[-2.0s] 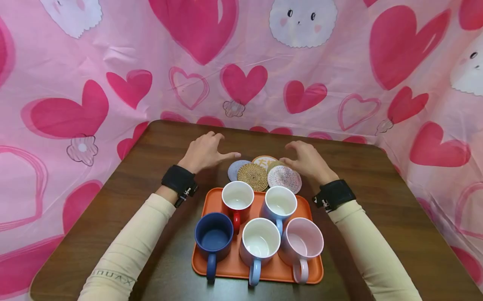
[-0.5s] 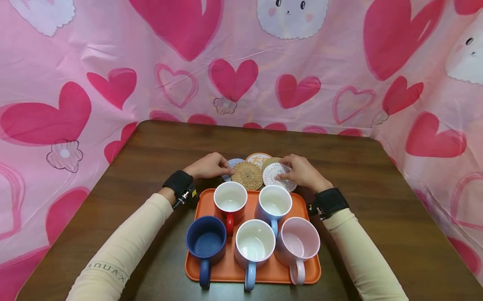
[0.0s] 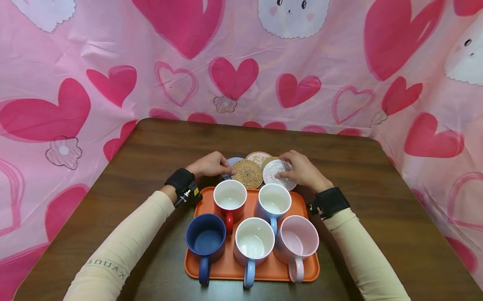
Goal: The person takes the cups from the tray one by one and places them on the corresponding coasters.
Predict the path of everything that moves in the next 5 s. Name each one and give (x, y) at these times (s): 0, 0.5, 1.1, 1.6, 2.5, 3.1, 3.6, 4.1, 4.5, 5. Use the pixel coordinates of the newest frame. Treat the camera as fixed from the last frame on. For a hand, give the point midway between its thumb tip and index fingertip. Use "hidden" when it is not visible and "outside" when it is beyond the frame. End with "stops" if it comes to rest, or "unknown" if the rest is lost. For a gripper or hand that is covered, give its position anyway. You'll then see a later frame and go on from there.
woven straw coaster: (247, 174) (237, 171) (213, 167) (204, 166) (196, 161) (192, 159) stops
white speckled coaster: (279, 175) (293, 177) (314, 178) (314, 173) (313, 169) (312, 168) stops
left hand: (228, 175) (218, 176) (194, 173) (185, 170) (175, 166) (173, 160) (201, 156) (225, 167) (230, 169) (232, 169)
right hand: (276, 168) (292, 170) (314, 170) (315, 168) (315, 165) (315, 164) (298, 163) (271, 170) stops

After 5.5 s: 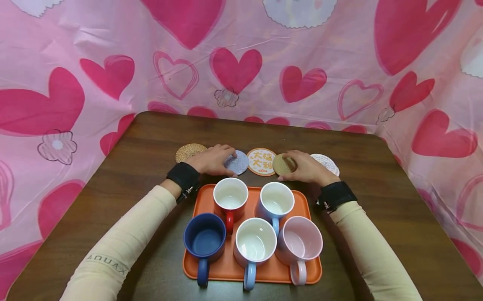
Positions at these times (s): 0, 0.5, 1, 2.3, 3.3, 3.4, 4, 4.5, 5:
olive tan coaster: (287, 166) (294, 164) stops
left hand: (233, 166) (232, 166) (228, 164) (227, 164) (235, 164) (239, 163) (244, 160) (243, 160) (238, 152)
right hand: (278, 168) (285, 167) stops

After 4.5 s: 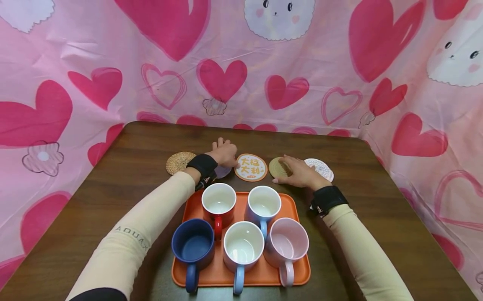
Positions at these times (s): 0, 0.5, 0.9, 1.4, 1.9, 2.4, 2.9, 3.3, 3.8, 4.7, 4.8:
left hand: (232, 166) (226, 158) (197, 158) (193, 167) (192, 167) (191, 165) (189, 148) (211, 161) (216, 183) (223, 204) (223, 205)
right hand: (274, 170) (274, 169) (274, 169) (274, 169) (272, 171) (272, 172) (278, 160) (267, 162) (254, 193) (254, 203) (255, 203)

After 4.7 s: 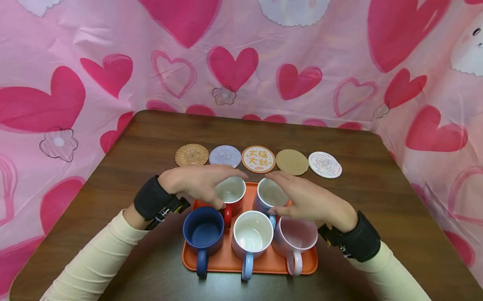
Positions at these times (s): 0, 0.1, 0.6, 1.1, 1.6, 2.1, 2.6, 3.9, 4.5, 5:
red mug with white interior: (230, 196) (230, 196) (230, 196) (231, 197) (231, 197) (230, 195) (230, 191) (213, 158) (201, 146) (194, 144)
left hand: (233, 195) (233, 196) (231, 199) (232, 199) (233, 198) (232, 197) (232, 194) (213, 157) (201, 142) (193, 139)

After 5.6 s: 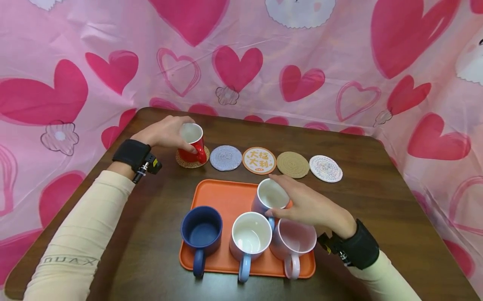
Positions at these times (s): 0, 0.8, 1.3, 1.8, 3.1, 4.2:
left hand: (190, 138) (193, 138) (193, 138) (187, 136) (204, 229) (204, 236)

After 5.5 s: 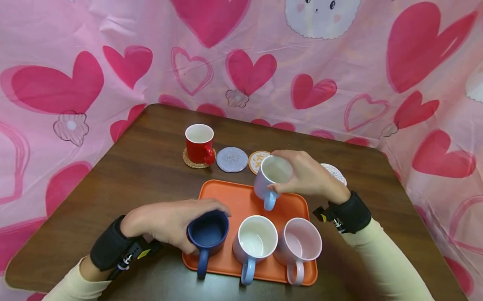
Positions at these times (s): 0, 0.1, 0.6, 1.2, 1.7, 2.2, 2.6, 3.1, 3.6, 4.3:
light blue mug with white interior: (273, 177) (272, 175) (266, 163) (250, 148) (241, 146) (235, 147) stops
right hand: (267, 172) (265, 170) (259, 159) (242, 143) (232, 140) (228, 137) (226, 139) (226, 140) (228, 138) (258, 166)

